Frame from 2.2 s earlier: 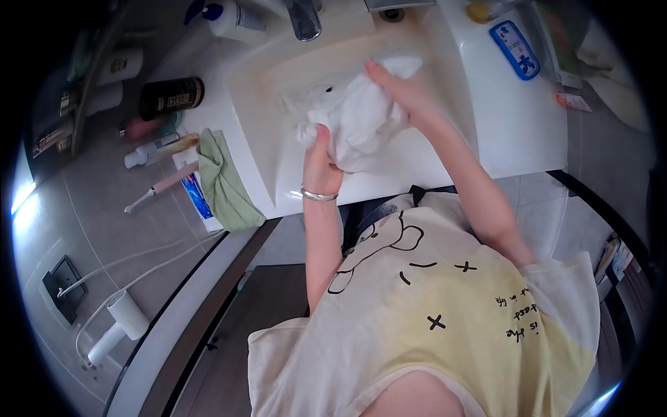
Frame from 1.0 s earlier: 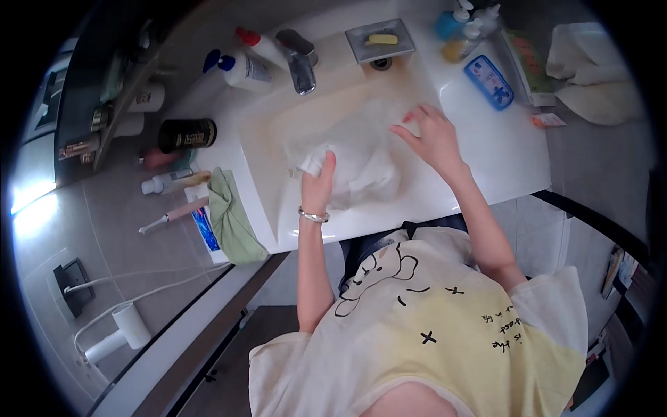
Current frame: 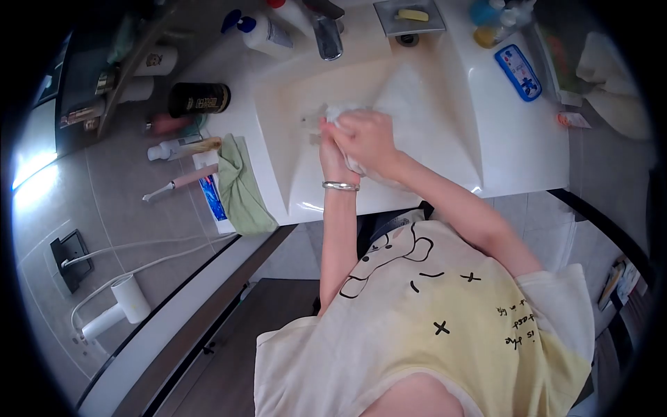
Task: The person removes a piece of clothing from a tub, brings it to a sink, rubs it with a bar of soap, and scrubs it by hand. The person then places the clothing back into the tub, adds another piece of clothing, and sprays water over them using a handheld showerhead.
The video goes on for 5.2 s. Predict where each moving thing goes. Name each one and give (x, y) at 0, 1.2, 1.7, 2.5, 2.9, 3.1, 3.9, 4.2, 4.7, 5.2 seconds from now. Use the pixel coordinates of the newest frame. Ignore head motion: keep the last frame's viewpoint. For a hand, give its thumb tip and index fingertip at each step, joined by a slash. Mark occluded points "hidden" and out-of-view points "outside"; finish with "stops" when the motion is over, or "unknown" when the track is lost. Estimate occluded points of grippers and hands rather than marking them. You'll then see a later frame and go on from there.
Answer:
white garment: (370, 133) (373, 143) (365, 139) (340, 139) (359, 147) (360, 124) (368, 139) (369, 133) (367, 130) (350, 118)
left hand: (320, 122)/(342, 117) (339, 129)/(354, 122) (338, 122)/(338, 112) (315, 119)/(302, 123) (313, 142)/(310, 133) (313, 129)/(319, 115) (333, 105)/(350, 102) (338, 114)/(354, 109) (331, 117)/(345, 112) (302, 129)/(301, 103)
right hand: (323, 139)/(352, 144) (354, 81)/(380, 106) (357, 85)/(384, 111) (382, 144)/(360, 126) (369, 133)/(360, 119) (357, 113)/(350, 108) (322, 121)/(346, 117) (333, 107)/(362, 108) (398, 79)/(399, 78) (398, 118)/(378, 130)

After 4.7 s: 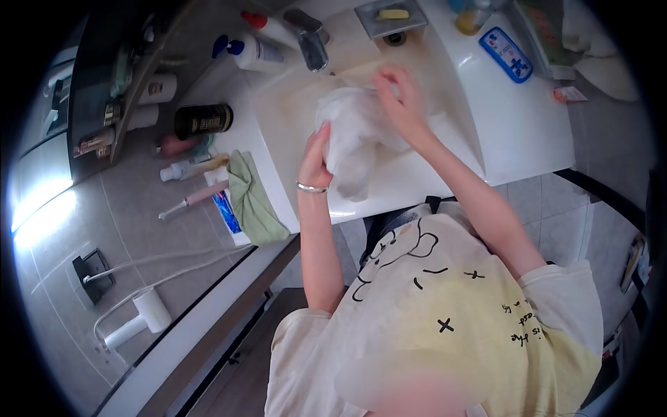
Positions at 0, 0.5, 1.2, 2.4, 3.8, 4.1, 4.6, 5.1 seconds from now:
white garment: (360, 133) (339, 124) (349, 140) (353, 149) (365, 139) (369, 142) (387, 129) (390, 113)
left hand: (323, 125)/(337, 118) (292, 140)/(290, 116) (326, 157)/(308, 136) (282, 165)/(277, 161) (338, 123)/(343, 113) (341, 155)/(343, 135) (321, 109)/(335, 102) (335, 112)/(353, 108)
right hand: (377, 80)/(382, 79) (385, 117)/(370, 132) (403, 123)/(375, 136) (380, 126)/(360, 118) (364, 127)/(359, 116) (375, 135)/(370, 125) (315, 119)/(342, 115) (339, 123)/(361, 119)

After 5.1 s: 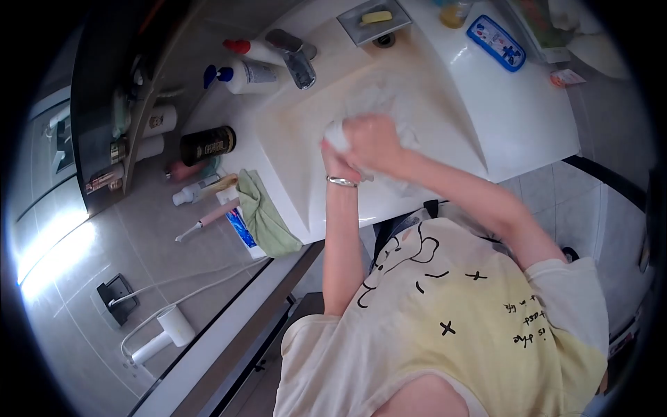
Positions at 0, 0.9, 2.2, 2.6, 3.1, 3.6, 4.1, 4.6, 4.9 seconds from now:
white garment: (380, 123) (380, 121) (352, 122) (342, 148) (356, 152) (363, 150) (366, 159) stops
left hand: (328, 128)/(345, 121) (338, 121)/(356, 113) (326, 145)/(307, 123) (283, 193)/(296, 152) (371, 172)/(354, 151) (390, 166)/(375, 145) (391, 172)/(375, 154) (389, 171)/(379, 152) (394, 170)/(377, 148)
right hand: (330, 142)/(352, 134) (338, 147)/(364, 133) (421, 94)/(407, 95) (392, 86)/(380, 75) (377, 90)/(373, 83) (366, 145)/(360, 112) (375, 148)/(360, 127) (376, 147)/(356, 130) (377, 133)/(363, 119)

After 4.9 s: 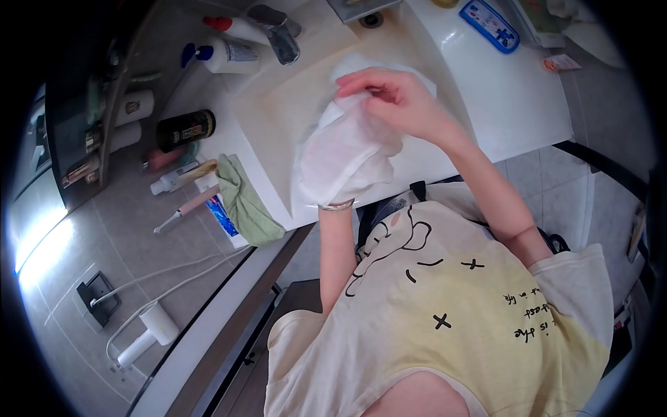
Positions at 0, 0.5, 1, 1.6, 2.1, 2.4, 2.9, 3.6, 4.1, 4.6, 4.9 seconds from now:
white garment: (354, 136) (326, 96) (351, 104) (359, 113) (354, 120) (361, 120) (346, 117) (330, 118) (330, 123) (336, 118) (339, 123)
left hand: (384, 145)/(366, 123) (355, 134)/(345, 107) (308, 109)/(314, 102) (301, 120)/(305, 113) (283, 107)/(295, 108) (306, 113)/(315, 117) (313, 105)/(330, 110) (319, 111)/(334, 103) (317, 111)/(328, 101) (312, 118)/(327, 114) (299, 121)/(312, 125)
right hand: (366, 104)/(351, 89) (356, 143)/(354, 97) (372, 76)/(348, 87) (398, 76)/(368, 85) (404, 72)/(372, 86) (398, 77)/(370, 86) (322, 128)/(336, 121) (315, 115)/(329, 105) (321, 124)/(334, 114) (317, 95)/(332, 94) (333, 86)/(332, 92)

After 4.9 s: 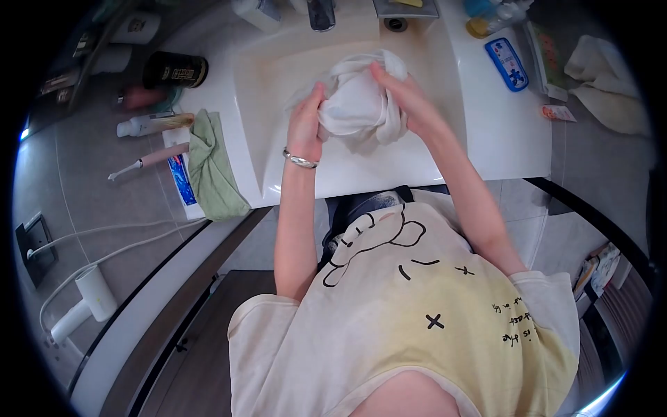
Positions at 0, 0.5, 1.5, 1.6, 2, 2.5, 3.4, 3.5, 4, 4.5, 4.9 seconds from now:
white garment: (361, 101) (333, 98) (315, 99) (317, 97) (335, 113) (340, 111) (335, 131) (336, 122) (349, 115) (354, 107) (333, 68)
left hand: (316, 87)/(327, 96) (344, 127)/(334, 115) (239, 145)/(231, 129) (249, 142)/(241, 125) (288, 129)/(274, 112) (291, 145)/(282, 124) (278, 106)/(283, 88) (258, 133)/(254, 117) (265, 157)/(259, 141) (246, 136)/(246, 126) (217, 90)/(206, 79)
right hand: (376, 62)/(363, 69) (291, 181)/(311, 123) (410, 2)/(386, 13) (409, 1)/(387, 17) (408, 69)/(422, 76) (408, 64)/(402, 71) (392, 127)/(392, 112) (395, 119)/(393, 107) (445, 140)/(445, 126) (445, 112)/(454, 99) (451, 35)/(456, 14)

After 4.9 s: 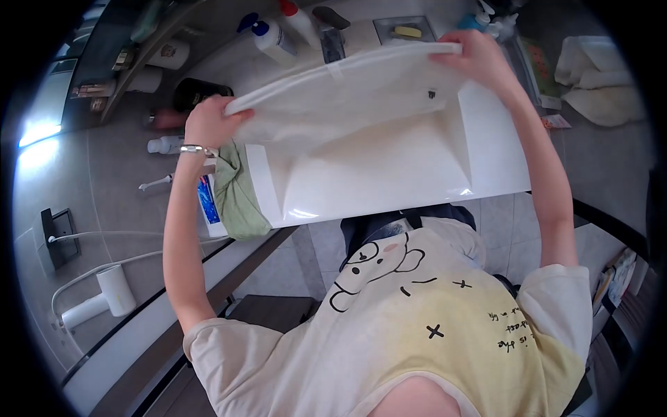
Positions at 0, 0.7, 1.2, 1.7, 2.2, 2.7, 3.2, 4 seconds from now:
white garment: (344, 99) (360, 128) (359, 110) (356, 111) (358, 108) (356, 110) (357, 108) (362, 104)
left hand: (247, 116)/(237, 106) (295, 108)/(285, 106) (351, 131)/(344, 114) (356, 138)/(353, 127) (368, 119)/(347, 97) (357, 124)/(338, 101) (351, 118)/(335, 96) (340, 80)/(353, 87)
right hand: (440, 62)/(444, 43) (412, 74)/(424, 60) (349, 12)/(335, 19) (342, 2)/(339, 16) (337, 70)/(332, 77) (354, 94)/(352, 84) (353, 89)/(354, 87) (340, 69)/(348, 76)

